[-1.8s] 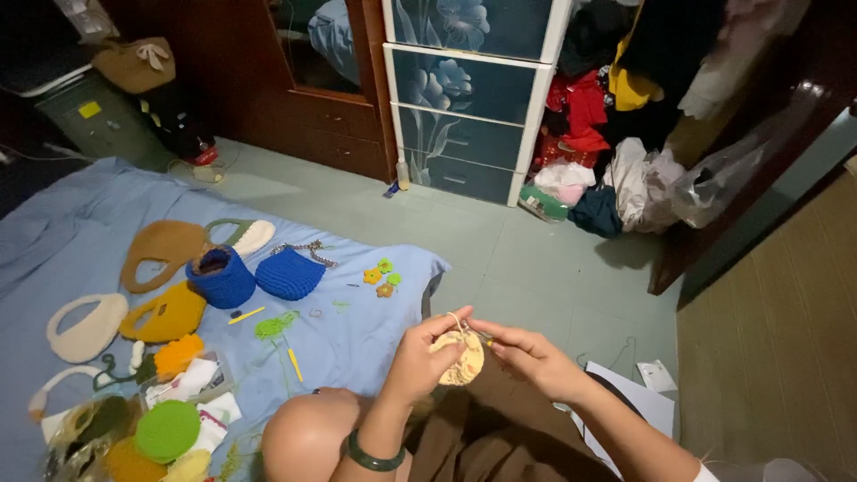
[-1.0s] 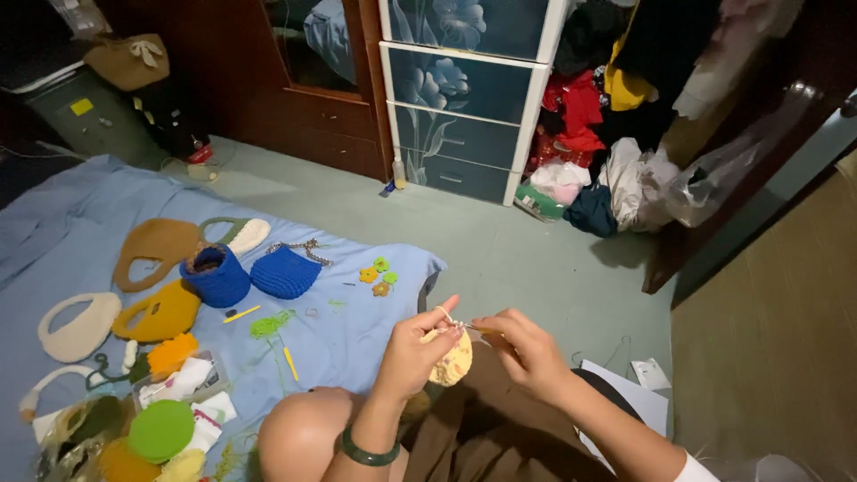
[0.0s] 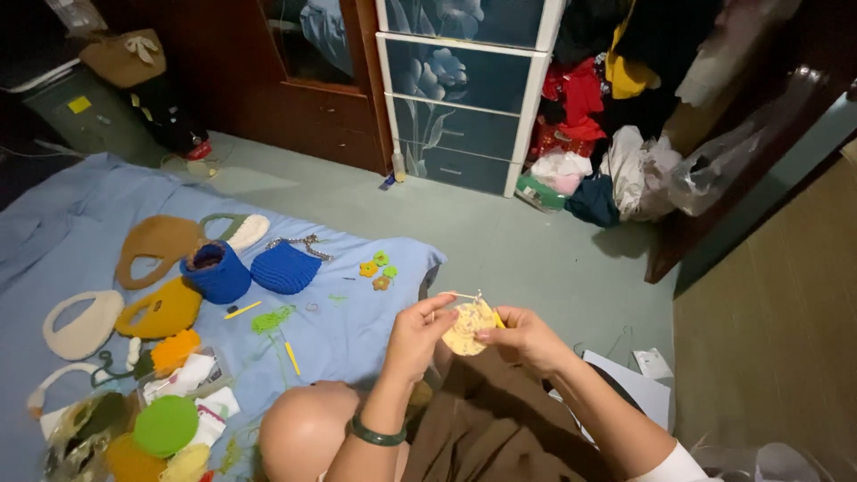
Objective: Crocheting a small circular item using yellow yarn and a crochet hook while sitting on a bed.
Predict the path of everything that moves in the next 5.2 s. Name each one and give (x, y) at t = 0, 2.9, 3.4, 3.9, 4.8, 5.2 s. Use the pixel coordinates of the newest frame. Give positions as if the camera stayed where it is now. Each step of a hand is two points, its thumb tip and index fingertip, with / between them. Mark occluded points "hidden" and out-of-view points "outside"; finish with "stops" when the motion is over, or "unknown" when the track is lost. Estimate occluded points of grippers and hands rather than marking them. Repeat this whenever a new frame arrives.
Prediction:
round pale yellow crochet piece: (467, 328) (358, 245) (352, 294) (325, 478) (434, 395) (439, 412)
yellow-handled crochet hook: (495, 319) (394, 225) (389, 274) (358, 430) (457, 357) (464, 379)
right hand: (478, 336)/(474, 327) (379, 247)/(358, 207) (373, 299)/(358, 272) (348, 467)/(347, 452) (438, 366)/(456, 375) (448, 407)/(448, 393)

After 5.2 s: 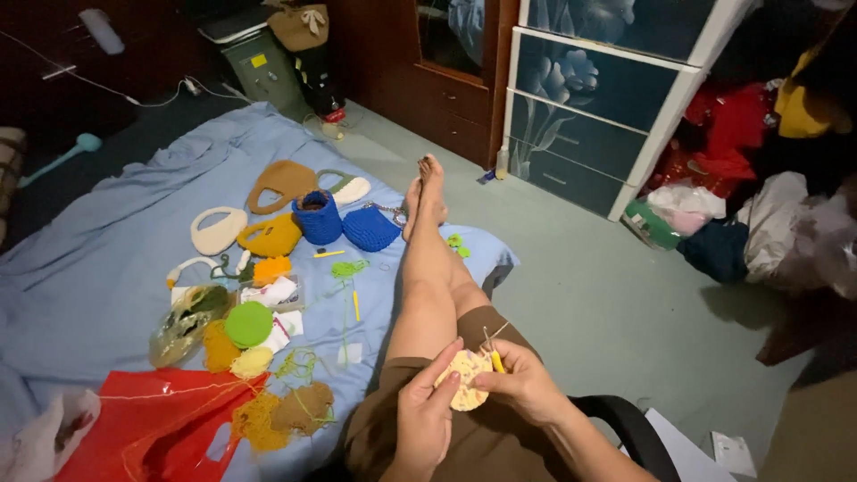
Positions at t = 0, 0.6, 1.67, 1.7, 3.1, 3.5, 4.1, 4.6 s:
round pale yellow crochet piece: (465, 380) (439, 448) (440, 405) (440, 405) (440, 408) (438, 395) (435, 408) (428, 405)
yellow-handled crochet hook: (497, 360) (455, 398) (460, 371) (460, 371) (465, 375) (480, 388) (460, 378) (465, 378)
left hand: (458, 374)/(458, 345) (371, 384)/(425, 404) (444, 389)/(442, 350) (444, 390)/(442, 348) (450, 388)/(440, 343) (444, 376)/(428, 335) (433, 377)/(433, 344) (427, 378)/(425, 345)
right hand: (474, 379)/(478, 367) (444, 422)/(440, 422) (458, 384)/(440, 346) (459, 385)/(441, 346) (469, 377)/(450, 368) (468, 370)/(443, 350) (482, 382)/(452, 375) (499, 381)/(448, 378)

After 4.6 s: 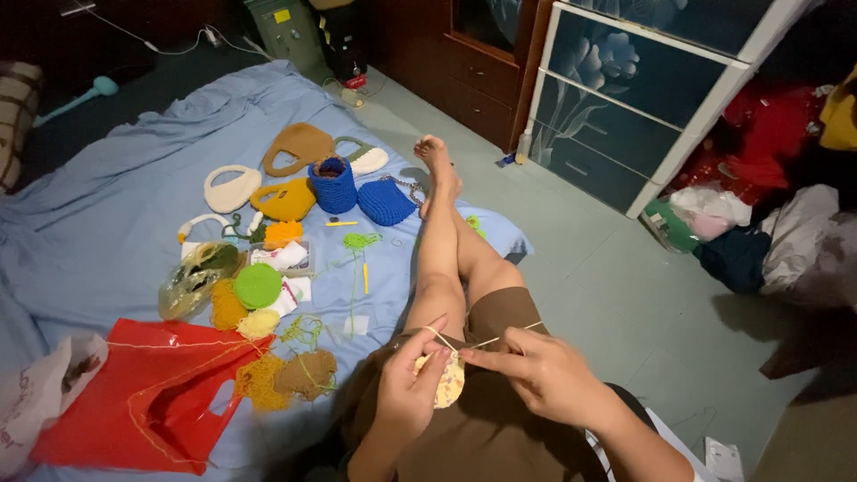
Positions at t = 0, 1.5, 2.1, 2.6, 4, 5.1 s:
round pale yellow crochet piece: (442, 379) (440, 374) (452, 375) (455, 362) (455, 371) (464, 357)
left hand: (443, 352)/(443, 320) (443, 358)/(438, 317) (464, 368)/(467, 340) (464, 353)/(464, 328) (454, 355)/(460, 346) (461, 358)/(466, 326)
right hand: (515, 363)/(465, 354) (515, 356)/(467, 348) (496, 368)/(464, 348) (482, 357)/(465, 344) stops

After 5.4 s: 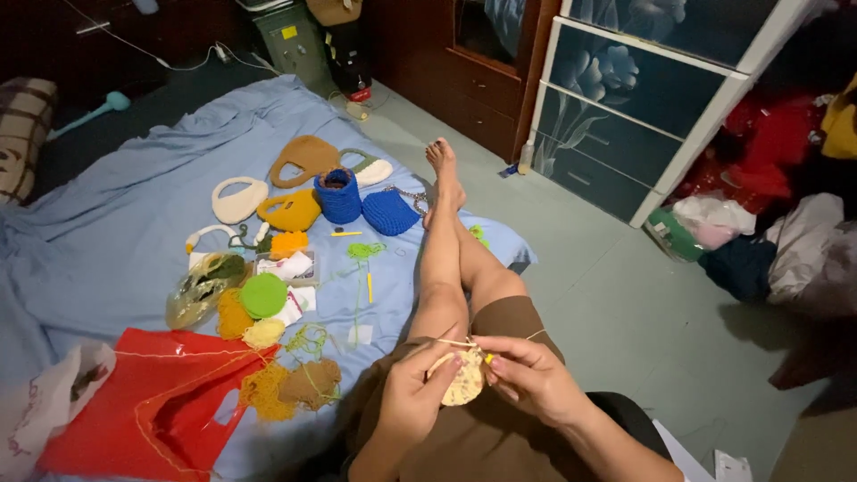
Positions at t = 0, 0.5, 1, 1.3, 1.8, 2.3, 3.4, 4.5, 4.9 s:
left hand: (456, 360)/(460, 329) (459, 363)/(467, 340) (455, 365)/(454, 375) (464, 369)/(453, 317) (469, 367)/(453, 314) (473, 367)/(457, 314) (467, 360)/(455, 312) (468, 360)/(465, 316) (468, 358)/(462, 315)
right hand: (494, 365)/(474, 341) (495, 366)/(473, 345) (504, 366)/(475, 354) (499, 360)/(474, 343) (492, 357)/(465, 339) (485, 364)/(486, 371) (485, 361)/(480, 358) (486, 365)/(490, 370) (486, 367)/(495, 370)

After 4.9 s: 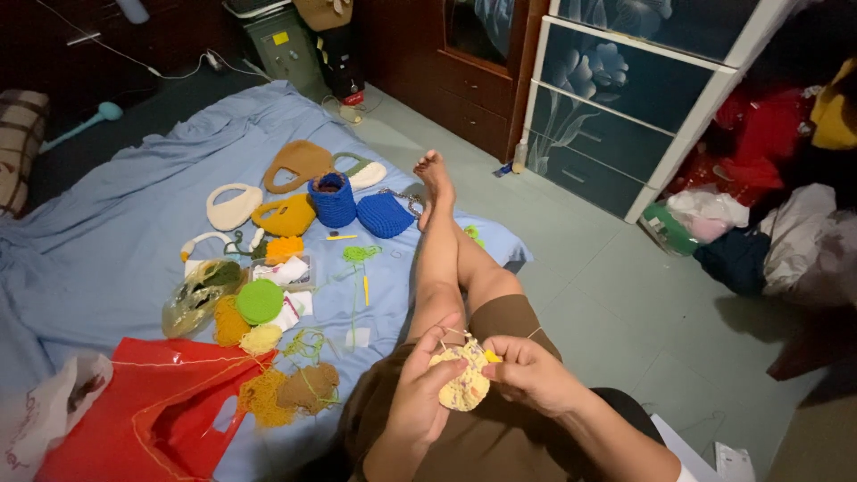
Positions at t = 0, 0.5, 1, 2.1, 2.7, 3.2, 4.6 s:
left hand: (463, 360)/(457, 317) (464, 361)/(460, 318) (465, 361)/(460, 320) (480, 379)/(464, 324) (480, 382)/(471, 326) (471, 368)/(458, 318) (469, 360)/(455, 327)

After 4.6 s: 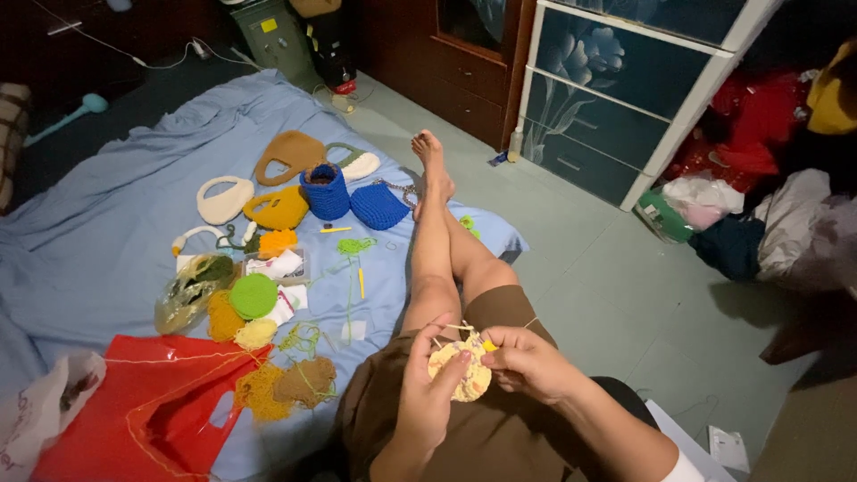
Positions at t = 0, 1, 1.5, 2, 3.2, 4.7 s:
yellow-handled crochet hook: (489, 347) (492, 346) (493, 351) (492, 349) (484, 344) (459, 324)
left hand: (464, 353)/(450, 320) (472, 375)/(455, 315) (470, 374)/(456, 317) (474, 374)/(455, 314) (459, 363)/(432, 308) (441, 337)/(442, 348)
right hand: (483, 358)/(486, 361) (486, 359)/(490, 362) (487, 366)/(491, 364) (483, 363)/(493, 364) (487, 349)/(465, 330) (461, 341)/(447, 314)

